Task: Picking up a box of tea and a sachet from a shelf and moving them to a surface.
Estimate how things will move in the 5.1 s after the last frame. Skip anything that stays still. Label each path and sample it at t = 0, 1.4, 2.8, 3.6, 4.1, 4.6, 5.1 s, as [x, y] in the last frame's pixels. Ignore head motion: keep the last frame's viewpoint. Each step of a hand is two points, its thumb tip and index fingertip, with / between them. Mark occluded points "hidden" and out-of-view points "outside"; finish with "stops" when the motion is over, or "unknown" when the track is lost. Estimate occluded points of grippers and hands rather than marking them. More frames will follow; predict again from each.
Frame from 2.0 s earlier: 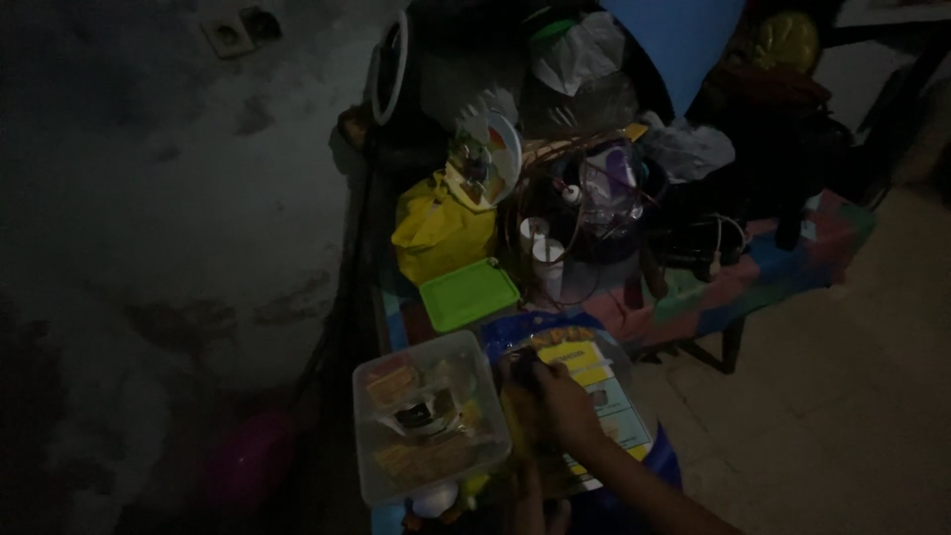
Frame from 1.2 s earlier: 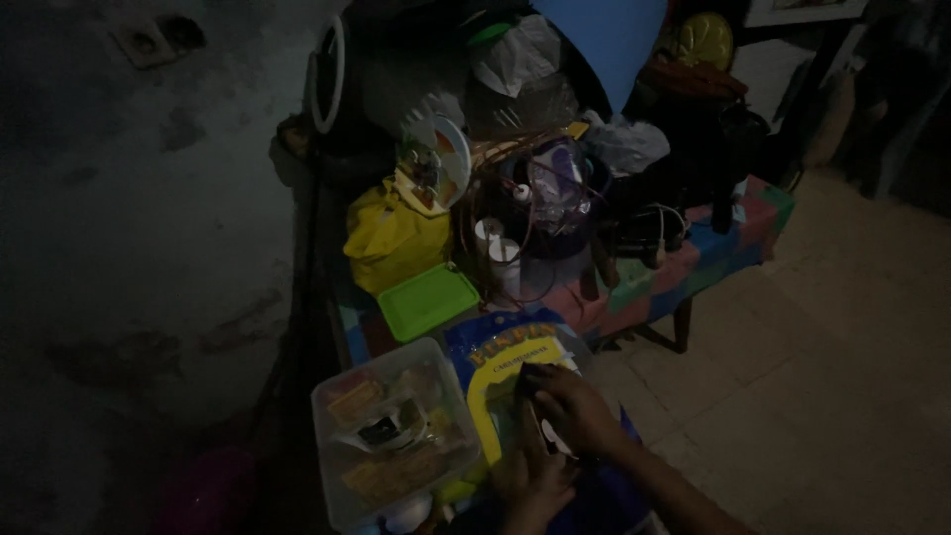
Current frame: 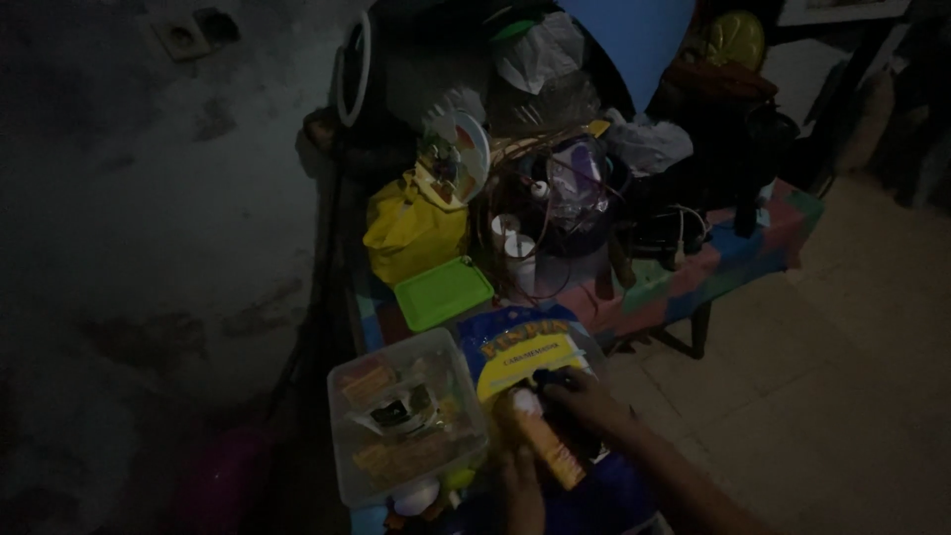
orange Poci tea box: [544, 438] [534, 462] stops
dark wiping cloth: [550, 383] [489, 368] [494, 379] [494, 378] [501, 379] [489, 370] [489, 365]
right hand: [548, 386]/[546, 384] [496, 384]/[484, 376] [499, 392]/[482, 373] [503, 390]/[487, 367] [507, 394]/[504, 371] [499, 383]/[482, 367] [495, 374]/[482, 366]

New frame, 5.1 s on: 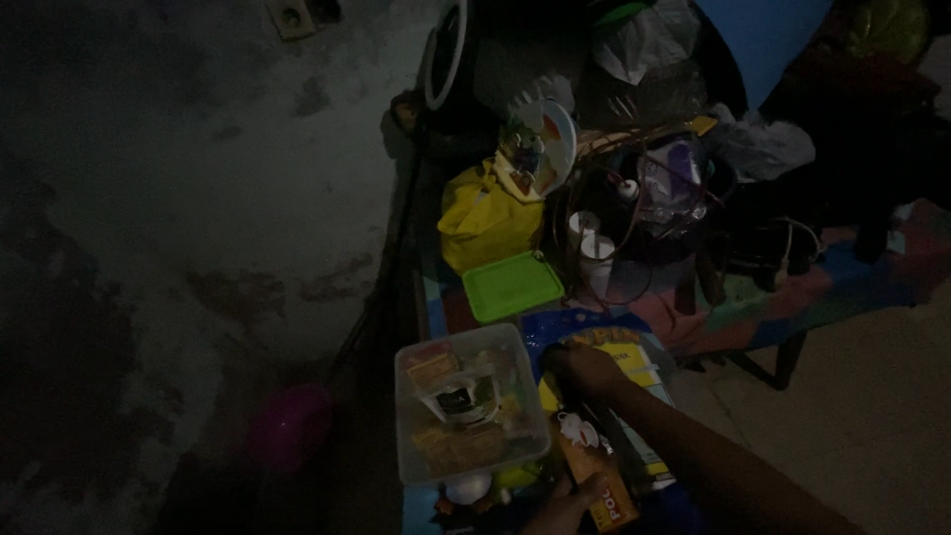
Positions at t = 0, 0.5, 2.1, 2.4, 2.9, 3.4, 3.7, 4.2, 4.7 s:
orange Poci tea box: [596, 471] [596, 472] [576, 380] [576, 380] [576, 380] [576, 380] [576, 380] [579, 367] [575, 366]
dark wiping cloth: [554, 361] [555, 362] [626, 416] [541, 483] [484, 497] [615, 457] [623, 435] [625, 412] [625, 397]
right hand: [560, 372]/[547, 361] [559, 377]/[548, 366] [637, 449]/[622, 420] [567, 509]/[546, 496] [507, 518]/[492, 506] [638, 472]/[631, 460] [639, 466]/[632, 421] [620, 411]/[613, 394] [617, 440]/[615, 395]

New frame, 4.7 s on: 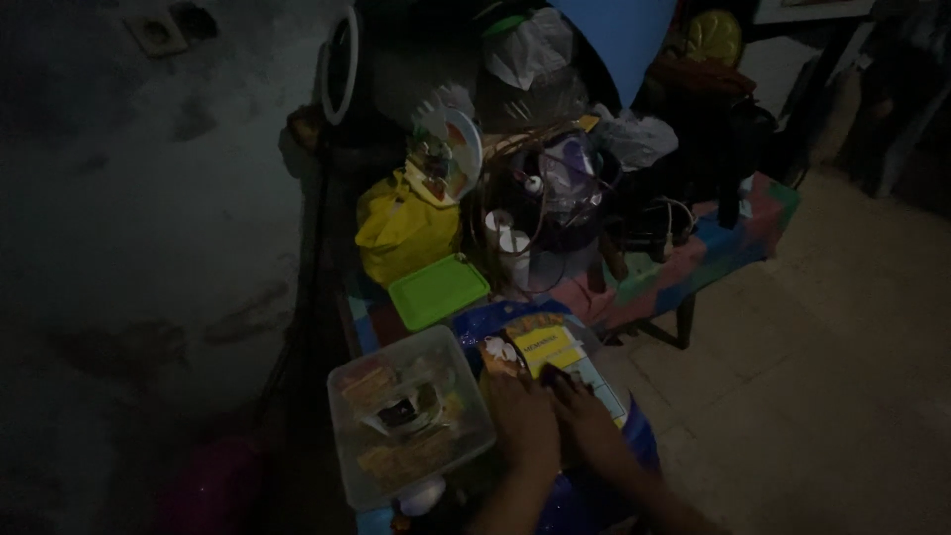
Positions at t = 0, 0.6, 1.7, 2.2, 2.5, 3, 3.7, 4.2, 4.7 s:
dark wiping cloth: [556, 385] [549, 389] [538, 446] [560, 415] [535, 415] [514, 456] [492, 466] [539, 431] [545, 418]
clear plastic container of sachets: [409, 413] [409, 413] [409, 413] [409, 413] [412, 399] [422, 390] stops
left hand: [536, 383]/[518, 371] [505, 486]/[501, 470] [462, 496]/[458, 479] [408, 510]/[360, 500] [406, 471]/[383, 451] [424, 489]/[375, 467] [422, 499]/[386, 471] [421, 501]/[382, 477] [435, 500]/[386, 480]
right hand: [555, 426]/[546, 385] [566, 422]/[545, 383] [554, 461]/[534, 450] [558, 401]/[568, 383] [517, 417]/[524, 373] [520, 456]/[514, 435] [506, 490]/[489, 477] [542, 454]/[530, 437] [551, 454]/[535, 421]

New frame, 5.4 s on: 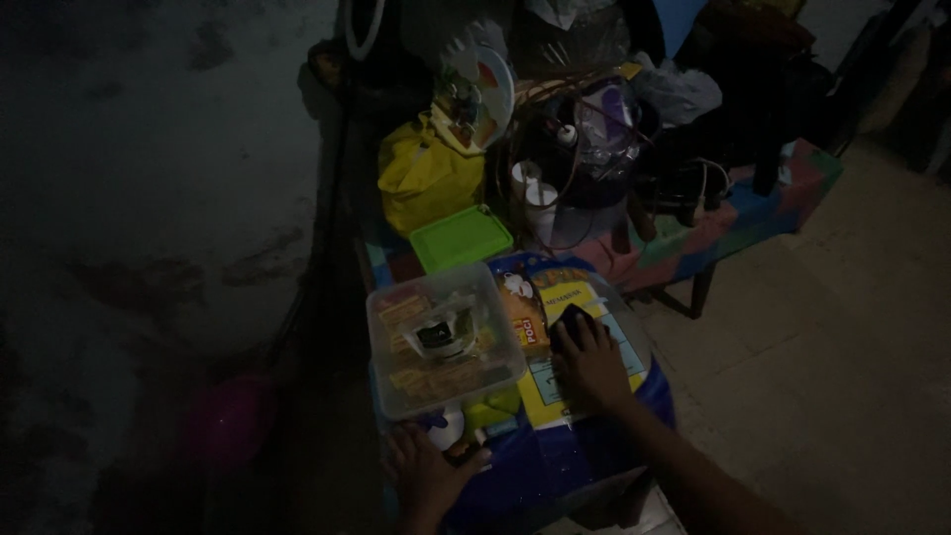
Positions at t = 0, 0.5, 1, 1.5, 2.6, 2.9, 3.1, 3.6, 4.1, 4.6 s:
dark wiping cloth: [572, 331] [581, 333] [588, 345] [574, 376] [526, 409] [469, 427] [466, 430] [449, 438] [568, 360] [575, 344]
left hand: [486, 451]/[404, 426] [488, 456]/[403, 424] [488, 456]/[402, 428] [487, 457]/[405, 425] [488, 456]/[405, 422] [477, 465]/[405, 422] [466, 464]/[409, 426] [447, 479]/[403, 442] [466, 462]/[456, 458] [480, 457]/[461, 458]
right hand: [558, 363]/[562, 324] [561, 363]/[570, 324] [566, 375]/[579, 333] [585, 407]/[574, 361] [541, 421]/[523, 411] [480, 451]/[462, 438] [474, 456]/[452, 442] [469, 456]/[451, 445] [580, 394]/[567, 358] [582, 385]/[575, 340]

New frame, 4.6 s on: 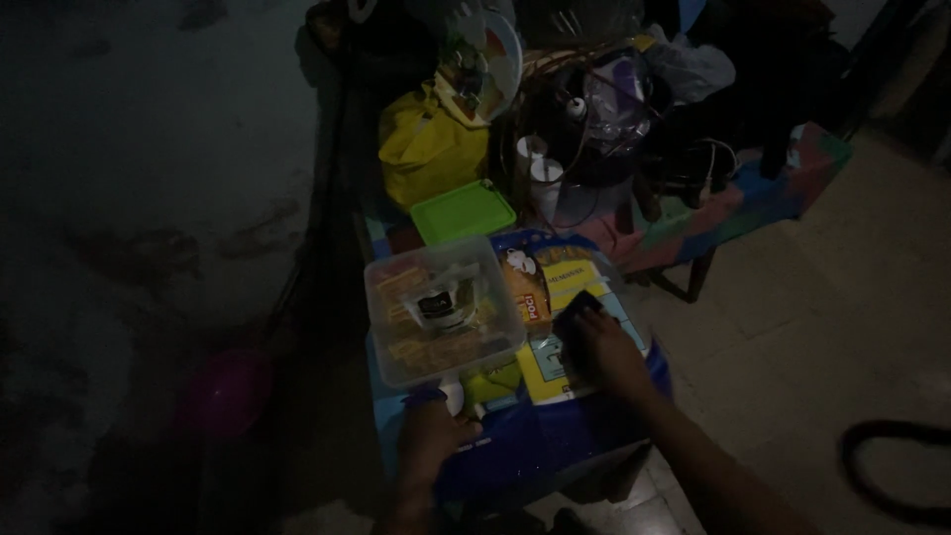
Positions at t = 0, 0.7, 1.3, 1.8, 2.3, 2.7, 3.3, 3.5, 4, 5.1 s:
left hand: [479, 431]/[460, 431] [473, 412]/[450, 437] [450, 405]/[447, 432] [450, 399]/[450, 431] stops
right hand: [582, 363]/[576, 318] [571, 345]/[572, 298] [569, 336]/[566, 296] [578, 369]/[574, 327] [578, 380]/[574, 332] [571, 356]/[572, 304] [570, 355]/[571, 312] [581, 353]/[572, 315] [577, 326]/[572, 299] [584, 356]/[572, 319]

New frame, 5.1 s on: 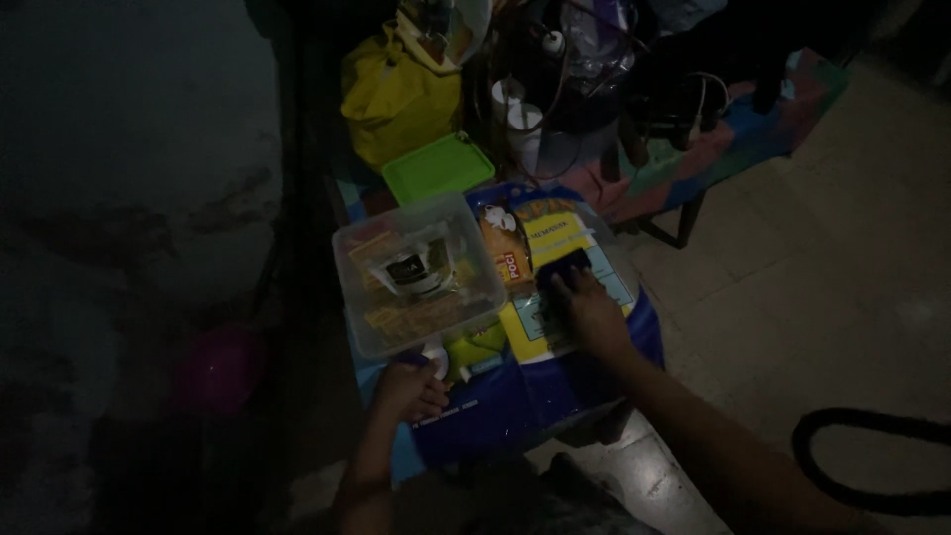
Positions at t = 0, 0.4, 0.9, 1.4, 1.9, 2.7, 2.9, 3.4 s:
dark wiping cloth: [562, 276] [566, 290] [562, 272] [559, 263] [562, 286] [557, 266] [557, 275] [498, 357]
right hand: [569, 311]/[556, 274] [574, 328]/[560, 290] [565, 303]/[556, 262] [564, 295]/[554, 257] [566, 327]/[555, 279] [557, 299]/[549, 260] [560, 308]/[551, 270] [513, 364]/[499, 360]

